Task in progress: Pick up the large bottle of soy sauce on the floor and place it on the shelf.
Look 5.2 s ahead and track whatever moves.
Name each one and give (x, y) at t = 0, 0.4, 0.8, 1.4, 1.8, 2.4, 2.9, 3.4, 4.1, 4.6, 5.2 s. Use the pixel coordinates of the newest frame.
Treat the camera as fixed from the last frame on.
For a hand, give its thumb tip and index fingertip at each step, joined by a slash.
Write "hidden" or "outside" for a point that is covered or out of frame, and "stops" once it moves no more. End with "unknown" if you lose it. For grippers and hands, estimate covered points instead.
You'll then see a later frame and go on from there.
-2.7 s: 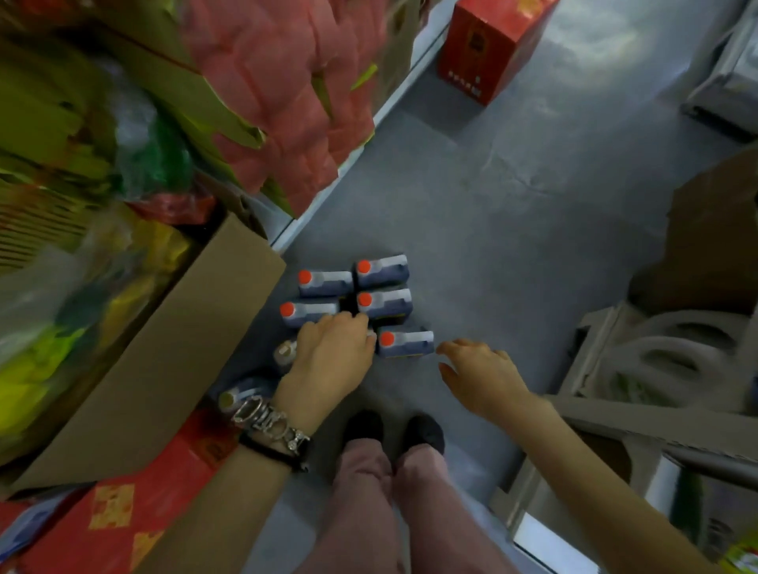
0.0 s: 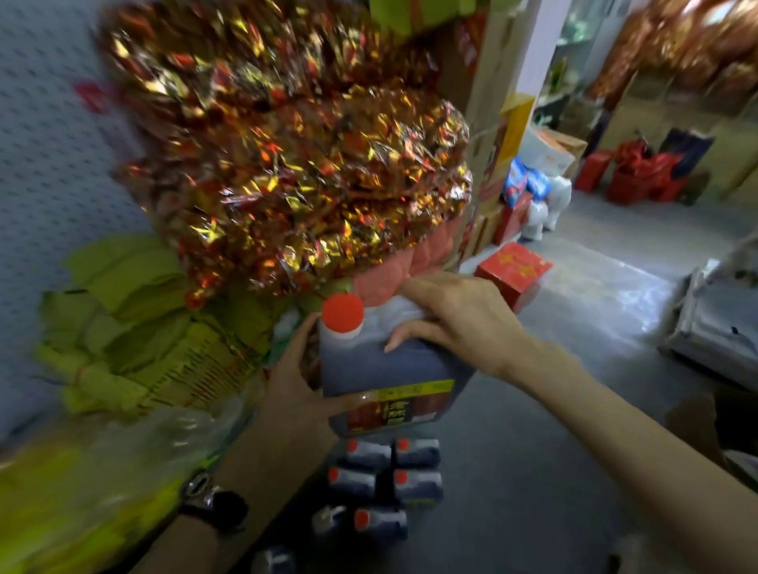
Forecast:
large dark jug with red cap and red-yellow label: (391, 369) (310, 311) (310, 253) hidden hidden hidden hidden hidden hidden hidden hidden
left hand: (368, 381)/(325, 315) (278, 342)/(213, 229) (275, 296)/(102, 173) unknown
right hand: (379, 338)/(407, 314) (276, 237)/(319, 201) (221, 155)/(259, 98) unknown

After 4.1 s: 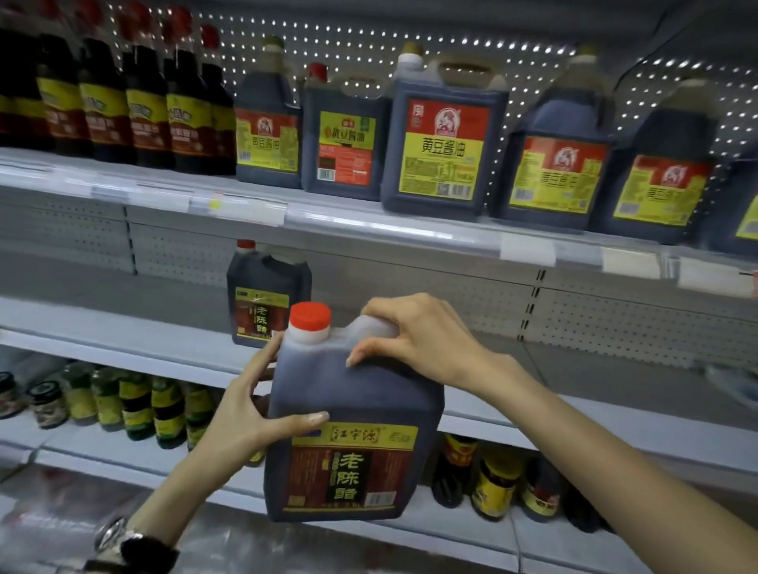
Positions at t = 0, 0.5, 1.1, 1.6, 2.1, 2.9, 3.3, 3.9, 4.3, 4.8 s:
large dark jug with red cap and red-yellow label: (353, 421) (316, 344) (320, 305) (328, 310) (329, 307) (337, 306) (340, 307) (333, 305) stops
left hand: (323, 428)/(295, 330) (301, 354)/(282, 295) (317, 309)/(317, 281) (311, 327)/(308, 320) (312, 341)/(302, 343) (319, 347)/(309, 346) (313, 350)/(308, 345) (303, 343)/(303, 341) (313, 350)/(318, 354) (393, 403)/(396, 406)
right hand: (340, 355)/(364, 334) (312, 305)/(327, 294) (331, 273)/(346, 264) (337, 271)/(351, 269) (341, 321)/(377, 285) (347, 353)/(369, 297) (359, 355)/(376, 305) (361, 358)/(375, 316) (376, 391)/(378, 398) (442, 474)/(437, 486)

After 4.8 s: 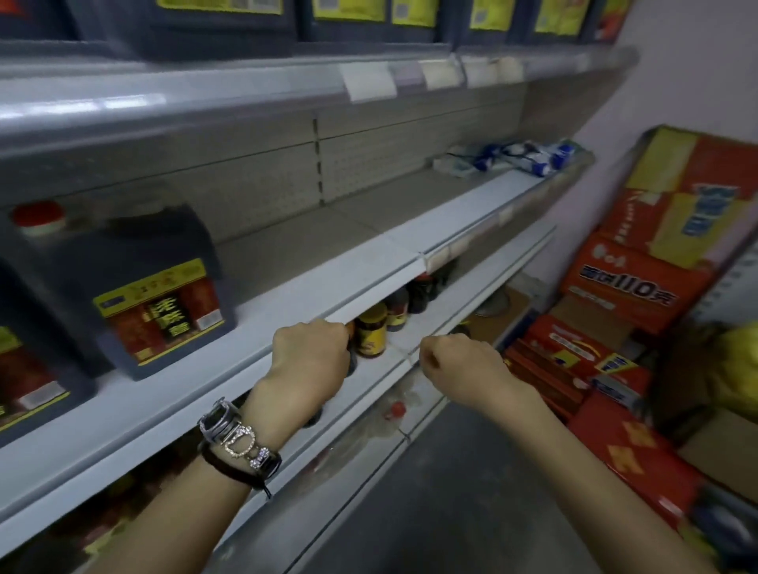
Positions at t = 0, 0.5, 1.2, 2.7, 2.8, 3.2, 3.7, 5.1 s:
left hand: (338, 334)/(334, 334) (591, 323)/(578, 323) outside unknown
right hand: (426, 351)/(428, 363) (673, 375)/(666, 384) outside outside outside outside outside outside

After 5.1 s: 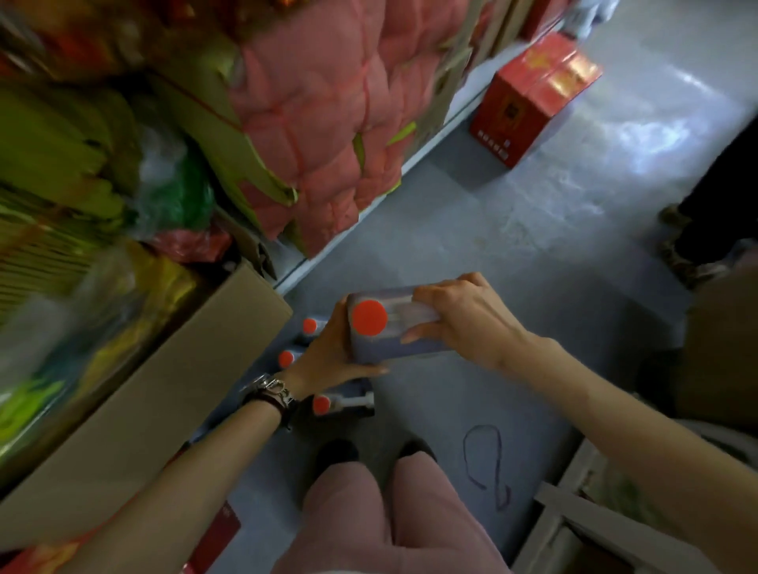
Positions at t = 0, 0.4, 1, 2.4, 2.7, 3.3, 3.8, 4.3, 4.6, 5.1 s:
large dark jug with red cap and red-yellow label: (400, 325) (408, 279) hidden hidden hidden hidden hidden hidden hidden hidden
left hand: (390, 369)/(358, 298) (387, 297)/(332, 252) unknown
right hand: (395, 331)/(411, 303) (407, 257)/(433, 208) unknown

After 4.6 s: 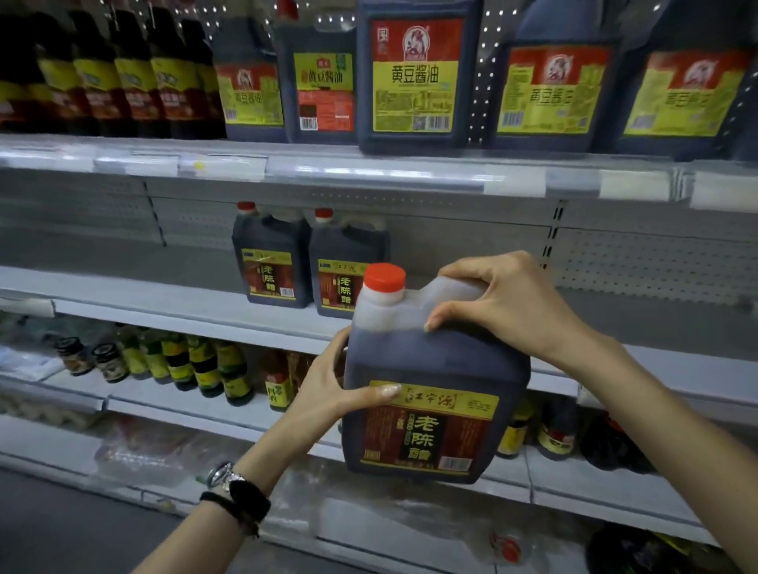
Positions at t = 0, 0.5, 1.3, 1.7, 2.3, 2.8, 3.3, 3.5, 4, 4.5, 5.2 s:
large dark jug with red cap and red-yellow label: (432, 381) (421, 337) (455, 309) (457, 306) (463, 307) (463, 307) (463, 307) hidden hidden hidden hidden
left hand: (399, 390)/(379, 331) (390, 313)/(373, 279) (434, 288)/(426, 273) (423, 297)/(420, 294) (420, 300)/(405, 308) (535, 382)/(528, 382) outside outside unknown
right hand: (418, 322)/(424, 286) (400, 258)/(407, 245) (447, 242)/(453, 229) (458, 247)/(467, 225) (486, 348)/(481, 353) (578, 459)/(573, 463) outside outside unknown

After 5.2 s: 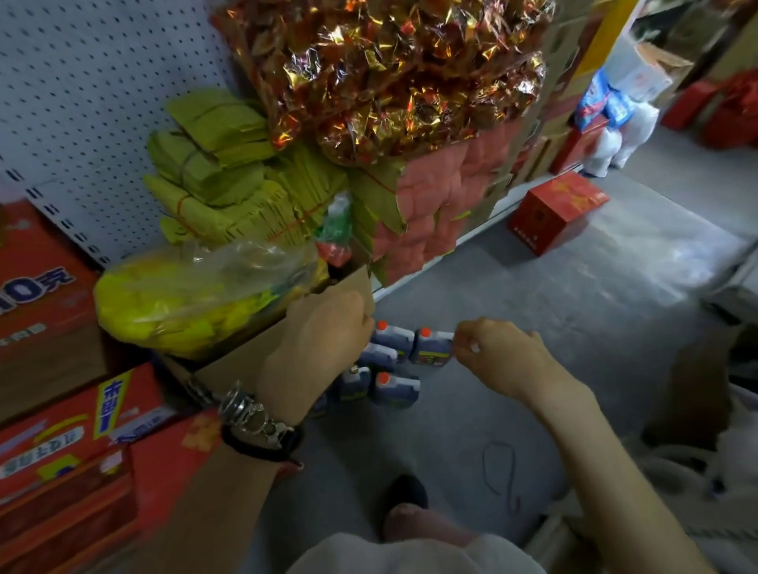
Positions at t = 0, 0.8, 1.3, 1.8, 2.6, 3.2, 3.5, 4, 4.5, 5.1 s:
large dark jug with red cap and green label: (397, 389) (397, 389) (397, 389) (398, 383) (403, 379) (413, 327) (416, 290) (408, 243) (358, 161) (293, 93)
left hand: (357, 301)/(352, 318) (373, 327)/(368, 331) (388, 365)/(385, 361) (386, 383)/(391, 366) (393, 378)/(394, 368) (400, 331)/(407, 302) (396, 317)/(375, 272) (394, 268)/(368, 223) (347, 193)/(305, 133) (298, 127)/(199, 73)
right hand: (462, 337)/(459, 344) (426, 321)/(422, 323) (408, 362)/(409, 362) (394, 385)/(398, 378) (399, 377)/(403, 370) (412, 316)/(415, 311) (418, 268)/(424, 268) (403, 214)/(416, 215) (344, 100)/(359, 114) (247, 13)/(275, 26)

